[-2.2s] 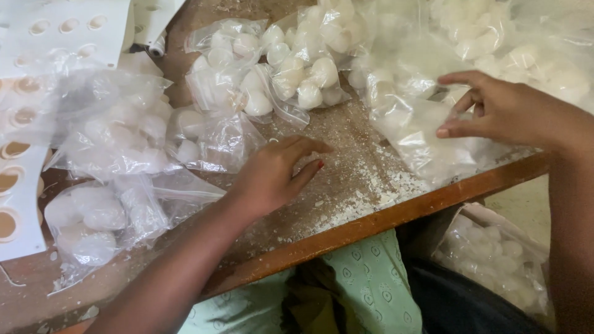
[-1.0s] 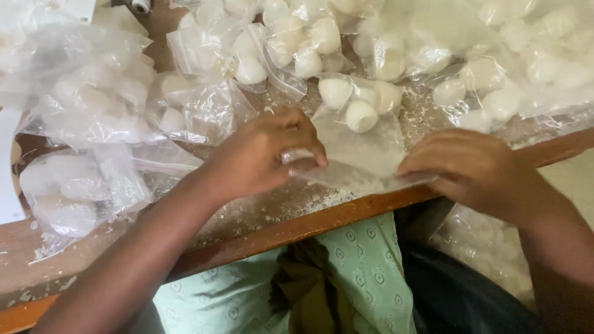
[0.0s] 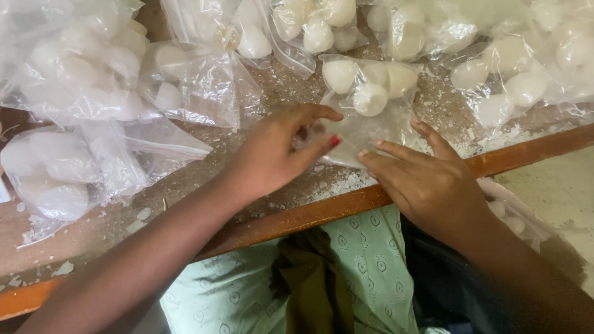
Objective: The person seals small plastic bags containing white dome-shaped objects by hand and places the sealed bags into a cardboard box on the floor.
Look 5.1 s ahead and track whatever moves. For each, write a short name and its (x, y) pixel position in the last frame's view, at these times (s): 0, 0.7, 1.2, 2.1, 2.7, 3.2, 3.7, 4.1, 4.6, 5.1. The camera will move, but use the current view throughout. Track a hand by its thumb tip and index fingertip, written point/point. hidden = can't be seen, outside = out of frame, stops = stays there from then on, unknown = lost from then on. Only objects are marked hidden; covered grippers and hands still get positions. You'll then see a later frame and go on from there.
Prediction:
small clear bag of large white domes: (368, 104) (366, 105) (364, 103) (360, 99) (358, 97) (350, 83) (555, 231) (530, 246) (499, 245) (484, 236)
left hand: (330, 141)/(334, 122) (330, 140)/(329, 127) (334, 138)/(333, 121) (335, 121)/(332, 106) (332, 117)/(334, 109) (323, 87)/(325, 77) (581, 221)/(575, 211) (506, 247)/(505, 244) (476, 255)/(482, 245) (470, 243)/(478, 232)
right hand: (372, 176)/(365, 160) (397, 152)/(400, 135) (363, 158)/(367, 143) (363, 146)/(366, 121) (378, 140)/(383, 117) (385, 90)/(388, 78) outside (549, 270)/(548, 276) (495, 266)/(504, 244) (488, 263)/(490, 237)

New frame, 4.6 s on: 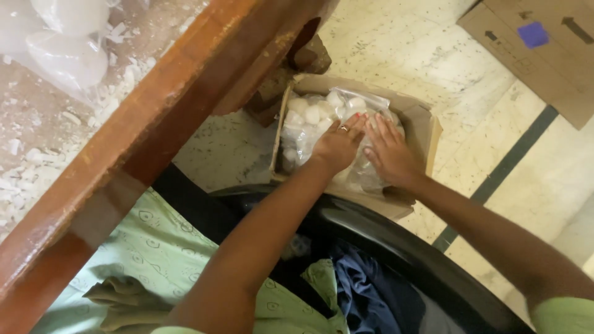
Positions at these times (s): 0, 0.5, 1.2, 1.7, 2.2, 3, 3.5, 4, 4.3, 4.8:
small clear bag of large white domes: (368, 125) (351, 106) stops
left hand: (355, 146)/(359, 132) (329, 145)/(334, 128) outside outside outside unknown
right hand: (368, 150)/(368, 123) (361, 151)/(357, 122) outside outside unknown

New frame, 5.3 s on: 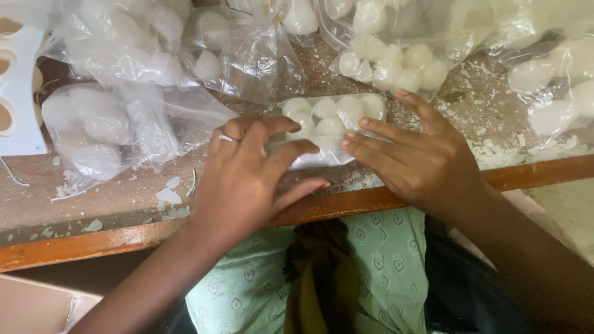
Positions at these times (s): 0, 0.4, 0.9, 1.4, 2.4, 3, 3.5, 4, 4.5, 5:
small clear bag of white domes: (331, 128) (339, 115) outside (563, 292) (531, 279) (521, 284) stops
small clear bag of little white domes: (392, 61) (392, 61) (392, 61) (392, 61) (392, 61) (392, 61) (392, 61) (392, 61) outside (366, 68)
left hand: (311, 169)/(299, 142) (310, 131)/(295, 127) outside (536, 258)/(528, 253) (500, 271)/(503, 270) (492, 260)/(517, 250) (555, 295)/(566, 290) (381, 21)/outside outside (319, 95)/(324, 81)
right hand: (357, 148)/(350, 149) (386, 117)/(379, 122) outside (565, 295)/(555, 289) (515, 283)/(520, 269) (518, 256)/(515, 242) (568, 242)/(570, 244) (447, 15)/outside outside (441, 125)/(440, 72)

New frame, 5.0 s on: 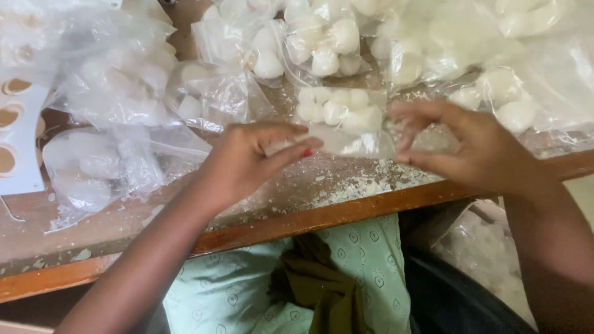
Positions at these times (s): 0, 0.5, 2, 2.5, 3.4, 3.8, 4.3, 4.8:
small clear bag of little white domes: (342, 119) (343, 134) (340, 131) (336, 128) (360, 117) (426, 210) (467, 270) (471, 257)
left hand: (307, 142)/(310, 130) (310, 169)/(307, 175) (321, 177)/(320, 151) (308, 139)/(310, 128) (334, 114)/(332, 107) unknown
right hand: (404, 160)/(397, 120) (394, 167)/(397, 153) (353, 177)/(353, 165) (349, 173)/(348, 147) (399, 114)/(395, 110) unknown

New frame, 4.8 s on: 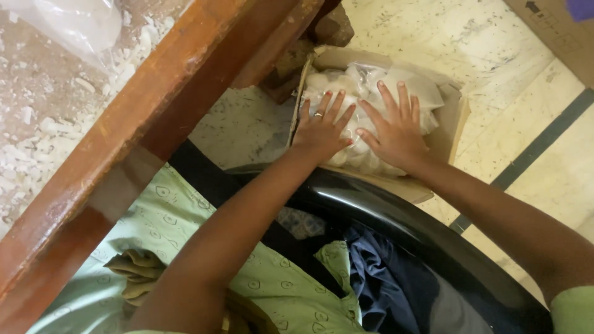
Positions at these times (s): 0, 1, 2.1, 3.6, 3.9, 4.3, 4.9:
left hand: (350, 145)/(353, 106) (352, 158)/(365, 123) outside unknown
right hand: (361, 130)/(365, 102) (383, 97)/(383, 75) outside unknown

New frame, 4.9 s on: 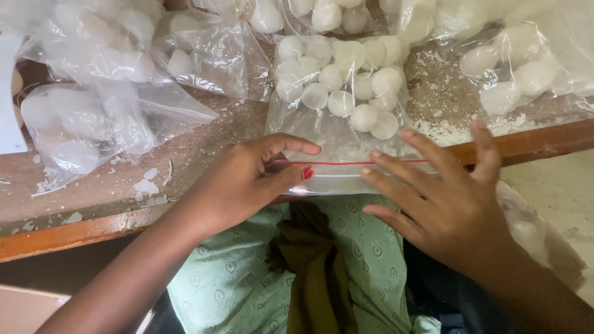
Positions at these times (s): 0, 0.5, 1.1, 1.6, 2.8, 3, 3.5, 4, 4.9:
larger red-striped zip bag of white domes: (339, 107) (341, 101) (344, 100) (345, 96) (350, 90) (350, 91) (436, 77) outside (486, 263)
left hand: (305, 175)/(315, 154) (313, 170)/(310, 166) (311, 152)/(315, 137) (307, 136)/(311, 134) (310, 121)/(313, 111) (312, 119)/(319, 111) unknown
right hand: (371, 200)/(377, 173) (391, 182)/(398, 173) (370, 169)/(368, 160) (394, 144)/(409, 132) (397, 132)/(394, 126) (396, 131)/(395, 128) (565, 54)/(548, 46) unknown

